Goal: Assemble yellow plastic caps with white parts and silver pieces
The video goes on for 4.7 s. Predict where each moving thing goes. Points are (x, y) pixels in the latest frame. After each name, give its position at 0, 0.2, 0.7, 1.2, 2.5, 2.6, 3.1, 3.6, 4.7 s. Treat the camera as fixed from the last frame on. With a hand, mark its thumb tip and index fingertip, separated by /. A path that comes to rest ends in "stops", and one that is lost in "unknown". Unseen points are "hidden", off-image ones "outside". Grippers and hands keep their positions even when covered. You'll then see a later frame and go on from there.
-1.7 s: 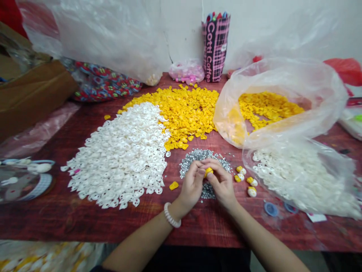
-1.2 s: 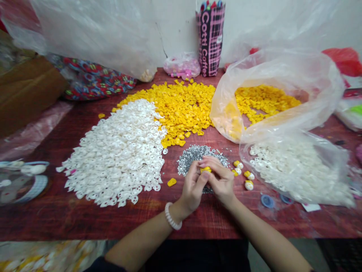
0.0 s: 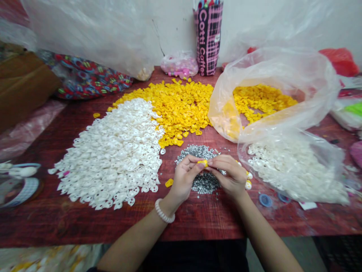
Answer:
left hand: (205, 163)/(202, 162) (205, 164)/(203, 163) (204, 159)/(204, 158) (204, 158)/(210, 157) (200, 163)/(210, 160) (199, 163)/(211, 160) stops
right hand: (210, 169)/(208, 166) (212, 168)/(207, 166) (205, 165)/(206, 153) (206, 167)/(200, 156) (202, 172)/(200, 168) (201, 171)/(199, 168) (202, 172)/(201, 169) (211, 174)/(200, 165) (209, 173)/(203, 161)

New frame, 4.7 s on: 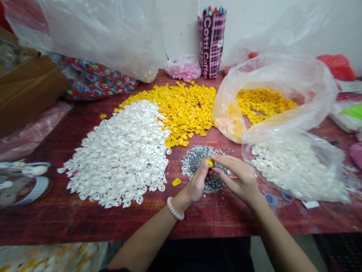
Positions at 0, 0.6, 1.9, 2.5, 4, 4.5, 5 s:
left hand: (206, 164)/(218, 162) (211, 162)/(218, 162) (205, 161)/(210, 165) (205, 160)/(211, 167) (216, 169)/(215, 154) (216, 169)/(211, 149) (212, 159)/(215, 169)
right hand: (218, 171)/(212, 159) (219, 171)/(215, 164) (211, 168)/(206, 157) (207, 172)/(206, 159) (212, 168)/(208, 164) (214, 168)/(212, 161) (211, 168)/(212, 162)

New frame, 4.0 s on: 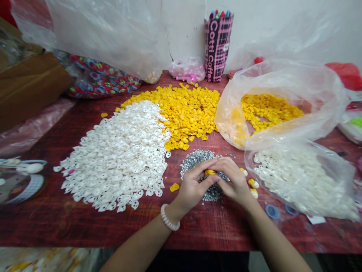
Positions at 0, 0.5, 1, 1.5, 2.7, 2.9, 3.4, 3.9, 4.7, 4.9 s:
yellow plastic cap half: (210, 174) (213, 171) (214, 170) (216, 176) (203, 173) (201, 171) (203, 170) (208, 175) (205, 173) (204, 172)
yellow plastic cap half: (210, 172) (214, 169) (216, 170) hidden (225, 164) (226, 164) (225, 171) (225, 171) (225, 167) (222, 168)
left hand: (217, 177)/(217, 160) (217, 178)/(212, 155) (213, 165)/(216, 176) (215, 173)/(215, 185) (202, 165)/(207, 181) (201, 163)/(205, 180) (200, 159)/(205, 180) (208, 166)/(210, 180) (203, 162)/(204, 181) (204, 162)/(204, 182)
right hand: (213, 176)/(209, 171) (215, 176)/(213, 169) (211, 175)/(212, 169) (213, 178)/(212, 179) (227, 158)/(222, 164) (226, 157)/(225, 158) (212, 171)/(207, 169) (214, 173)/(210, 172) (212, 166)/(210, 165) (210, 167)/(206, 166)

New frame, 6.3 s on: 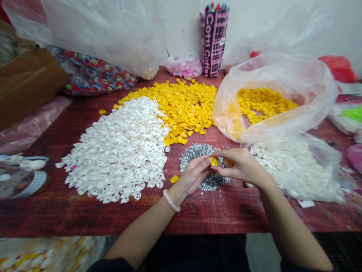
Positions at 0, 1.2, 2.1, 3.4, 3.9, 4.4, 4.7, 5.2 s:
yellow plastic cap half: (213, 162) (206, 156) (210, 156) (213, 159) (211, 160) (212, 159) (227, 143) (226, 150)
yellow plastic cap half: (230, 162) (223, 156) (222, 153) (215, 157) (213, 158) (214, 158) (228, 141) (227, 148)
left hand: (211, 160)/(217, 158) (203, 154)/(209, 155) (208, 157)/(209, 151) (213, 162)/(213, 156) (212, 162)/(212, 157) (212, 160)/(212, 155) (177, 144)/(173, 143) (175, 148)/(175, 148)
right hand: (216, 167)/(211, 158) (217, 161)/(217, 154) (225, 160)/(223, 150) (219, 165)/(214, 157) (216, 168)/(210, 158) (213, 165)/(212, 152) (225, 146)/(226, 139) (223, 154)/(226, 146)

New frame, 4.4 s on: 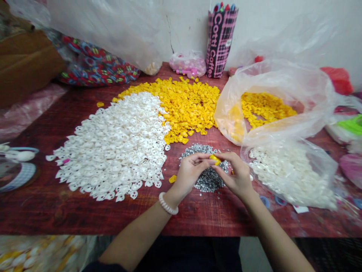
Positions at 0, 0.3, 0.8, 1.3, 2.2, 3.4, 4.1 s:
yellow plastic cap half: (214, 160) (229, 145) (228, 152) (215, 161) (215, 165) (217, 169) (219, 169)
yellow plastic cap half: (216, 159) (230, 144) (229, 150) (216, 159) (216, 163) (217, 166) (219, 167)
white plastic part with holes: hidden hidden hidden (210, 159) (212, 162) (212, 168) (214, 167)
left hand: (214, 161)/(214, 156) (178, 143)/(174, 142) (176, 147)/(175, 147) (211, 165)/(213, 156) (212, 164)/(213, 160) (212, 166)/(214, 170) (215, 170)/(216, 164)
right hand: (215, 166)/(215, 154) (227, 148)/(228, 141) (225, 156)/(227, 148) (212, 168)/(217, 158) (210, 173)/(219, 164) (210, 177)/(220, 169) (211, 175)/(221, 169)

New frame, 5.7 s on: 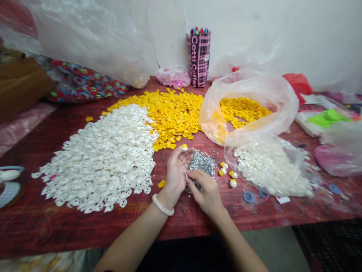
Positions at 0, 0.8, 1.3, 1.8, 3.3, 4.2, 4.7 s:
yellow plastic cap half: (184, 147) (198, 163) (200, 163) (205, 169) hidden hidden hidden
yellow plastic cap half: (185, 146) (198, 162) (200, 161) (206, 168) hidden hidden hidden
white plastic part with holes: (184, 150) (203, 164) (204, 166) (209, 168) hidden hidden hidden
off-white plastic part: (230, 157) (204, 162) (205, 164) (210, 167) hidden hidden hidden
left hand: (183, 148)/(187, 149) (202, 168)/(198, 162) (203, 165)/(203, 161) (207, 177)/(208, 165) (177, 148)/(177, 148) (190, 161)/(185, 154) (195, 166)/(192, 157)
right hand: (189, 180)/(183, 175) (206, 167)/(201, 158) (208, 169)/(204, 160) (209, 169)/(210, 170) (220, 157)/(219, 153) (197, 155)/(196, 155) (194, 157)/(191, 156)

